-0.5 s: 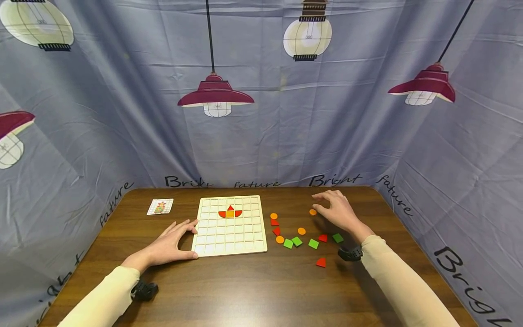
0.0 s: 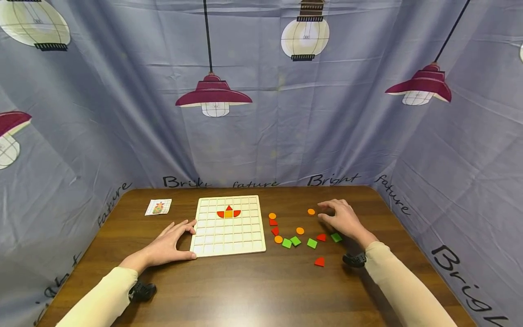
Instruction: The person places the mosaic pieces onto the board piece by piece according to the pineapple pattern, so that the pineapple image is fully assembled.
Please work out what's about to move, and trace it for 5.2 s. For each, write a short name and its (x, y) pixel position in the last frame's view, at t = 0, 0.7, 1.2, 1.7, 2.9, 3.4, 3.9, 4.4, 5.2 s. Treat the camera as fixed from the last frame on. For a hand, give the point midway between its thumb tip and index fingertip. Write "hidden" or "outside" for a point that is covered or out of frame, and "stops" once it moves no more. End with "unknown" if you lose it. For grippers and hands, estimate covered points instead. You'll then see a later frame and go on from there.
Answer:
orange circle tile: (311, 212) (311, 211) (311, 212) (311, 211) (306, 209) (265, 209) (235, 218) (229, 220) (228, 221)
right hand: (324, 210) (316, 212) (316, 213) (316, 213) (311, 211) (270, 211) (240, 220) (234, 223) (234, 222)

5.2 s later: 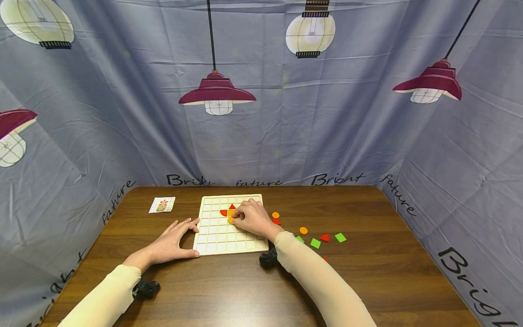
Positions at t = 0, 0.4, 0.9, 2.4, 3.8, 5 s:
right hand: (237, 221) (250, 210) (279, 211) (292, 223) (291, 224) (284, 218)

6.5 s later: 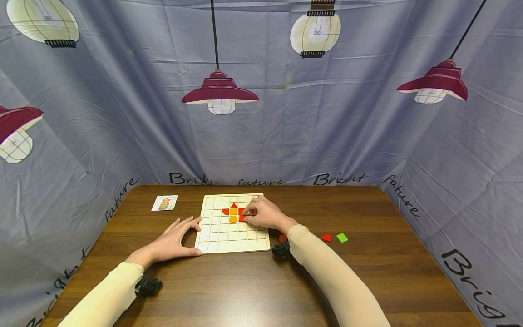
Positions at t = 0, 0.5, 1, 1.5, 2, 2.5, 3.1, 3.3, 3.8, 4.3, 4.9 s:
right hand: (248, 218) (248, 219) (268, 206) (284, 224) (287, 231) (286, 227) (285, 229) (285, 227) (287, 226) stops

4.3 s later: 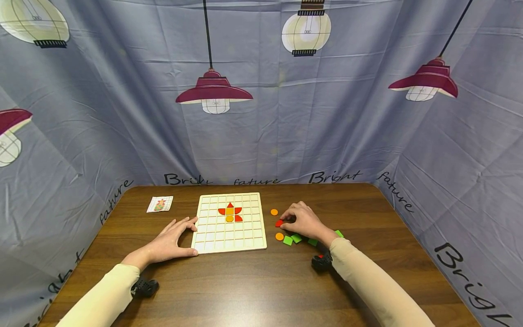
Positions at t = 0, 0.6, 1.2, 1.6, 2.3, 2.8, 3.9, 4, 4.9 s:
red quarter-circle tile: (279, 223) (277, 221) (242, 216) (222, 218) stops
right hand: (285, 225) (284, 223) (249, 217) (230, 219) (228, 219) (226, 219) (280, 199) (285, 200) (303, 237)

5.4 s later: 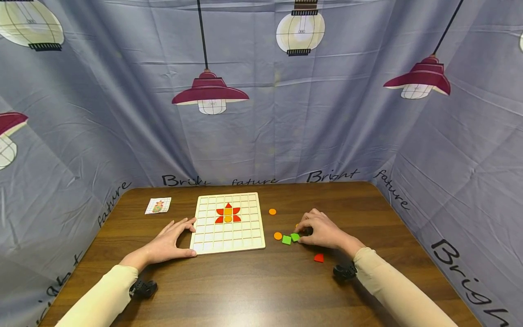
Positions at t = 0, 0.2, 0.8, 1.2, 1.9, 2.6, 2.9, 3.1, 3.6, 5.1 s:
green square tile: (295, 237) (296, 237) (295, 237) (295, 237) (296, 236) (255, 218) (237, 221) (231, 224) (228, 226) (228, 227)
right hand: (302, 239) (303, 239) (303, 240) (303, 240) (304, 239) (263, 220) (246, 222) (239, 225) (236, 226) (268, 204)

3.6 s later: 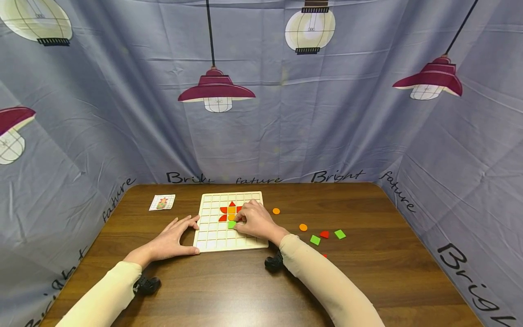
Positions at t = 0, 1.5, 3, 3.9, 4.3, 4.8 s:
orange circle tile: (276, 211) hidden (276, 211) (275, 210) (263, 213) (245, 223)
right hand: (240, 225) (272, 204) (280, 212) (280, 212) (268, 215) (250, 225)

